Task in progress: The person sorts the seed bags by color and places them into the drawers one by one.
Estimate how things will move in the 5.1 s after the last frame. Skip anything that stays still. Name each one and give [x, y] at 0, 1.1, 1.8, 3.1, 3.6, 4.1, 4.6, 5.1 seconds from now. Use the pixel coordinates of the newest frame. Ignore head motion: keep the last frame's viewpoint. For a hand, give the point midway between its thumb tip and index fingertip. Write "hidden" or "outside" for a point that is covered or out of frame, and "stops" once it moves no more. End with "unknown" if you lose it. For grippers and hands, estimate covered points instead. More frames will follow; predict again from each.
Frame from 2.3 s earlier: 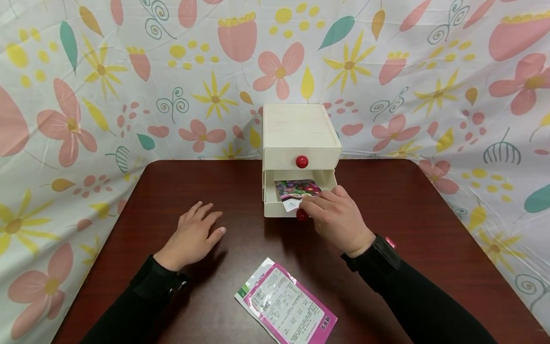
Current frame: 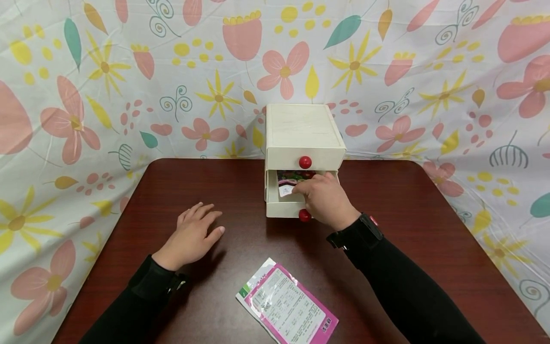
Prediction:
right hand: [308, 192] [313, 194] [313, 212] [334, 287] [341, 314] [333, 321] [329, 326] [322, 325]

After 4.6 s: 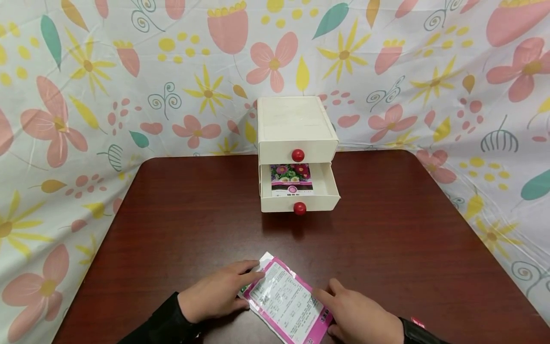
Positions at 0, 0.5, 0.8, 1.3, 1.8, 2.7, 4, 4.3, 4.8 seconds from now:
pink flower seed bag: [288, 302] [284, 299] [282, 298] [281, 298] [282, 298] [279, 295] [279, 278] [281, 275] [281, 271]
left hand: [267, 290] [268, 293] [269, 293] [268, 292] [268, 286] [271, 289] [286, 280] [287, 279] [285, 276]
right hand: [326, 317] [319, 317] [316, 312] [306, 302] [329, 318] [316, 313] [292, 295] [290, 292] [286, 283]

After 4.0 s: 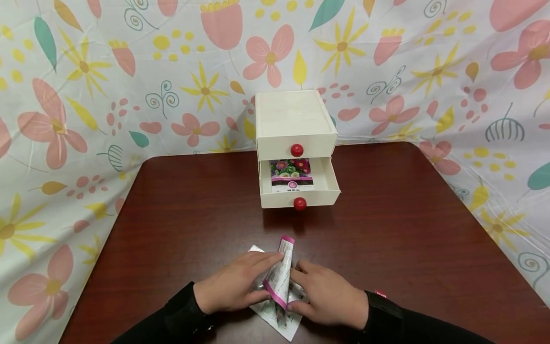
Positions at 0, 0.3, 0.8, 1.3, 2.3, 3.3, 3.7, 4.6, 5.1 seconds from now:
pink flower seed bag: [280, 274] [281, 271] [281, 267] [282, 270] [284, 269] [280, 274] [280, 267] [275, 260] [278, 257]
left hand: [286, 276] [288, 276] [286, 272] [286, 272] [283, 275] [282, 265] [275, 258] [262, 260] [261, 263]
right hand: [293, 291] [291, 288] [287, 279] [287, 274] [292, 262] [301, 261] [311, 255] [311, 256] [321, 255]

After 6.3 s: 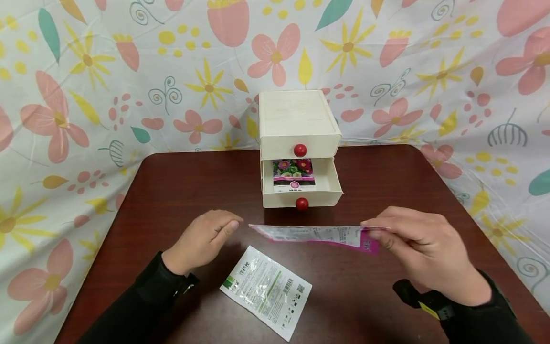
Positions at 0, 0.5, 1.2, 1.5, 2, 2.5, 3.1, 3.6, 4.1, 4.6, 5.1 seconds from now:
pink flower seed bag: [316, 235] [360, 216] [319, 206] [309, 200] [301, 193] [295, 187] [294, 180] stops
left hand: [249, 225] [234, 200] unknown
right hand: [376, 234] [411, 229] [349, 218] [337, 212] [325, 201] [313, 198] [309, 191] stops

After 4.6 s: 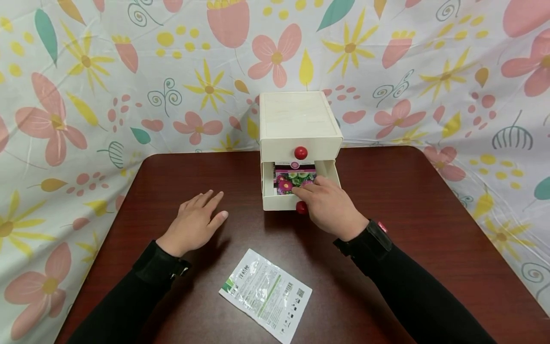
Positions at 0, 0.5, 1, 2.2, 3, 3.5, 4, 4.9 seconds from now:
cream drawer with red knob: [294, 201] [294, 201] [294, 201] [294, 201] [311, 206] [307, 200] [302, 197] [296, 179]
right hand: [308, 195] [307, 193] [310, 196] [316, 213] [312, 218] [310, 213] [309, 210] [306, 192]

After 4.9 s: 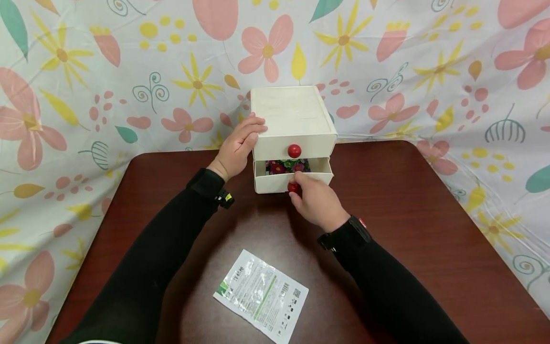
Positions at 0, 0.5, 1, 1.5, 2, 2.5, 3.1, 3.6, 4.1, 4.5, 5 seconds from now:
cream drawer with red knob: [290, 179] [287, 167] [287, 167] [292, 171] stops
right hand: [301, 190] [298, 176] [297, 174] [297, 173] [301, 178] [305, 188] [305, 195] [294, 196] stops

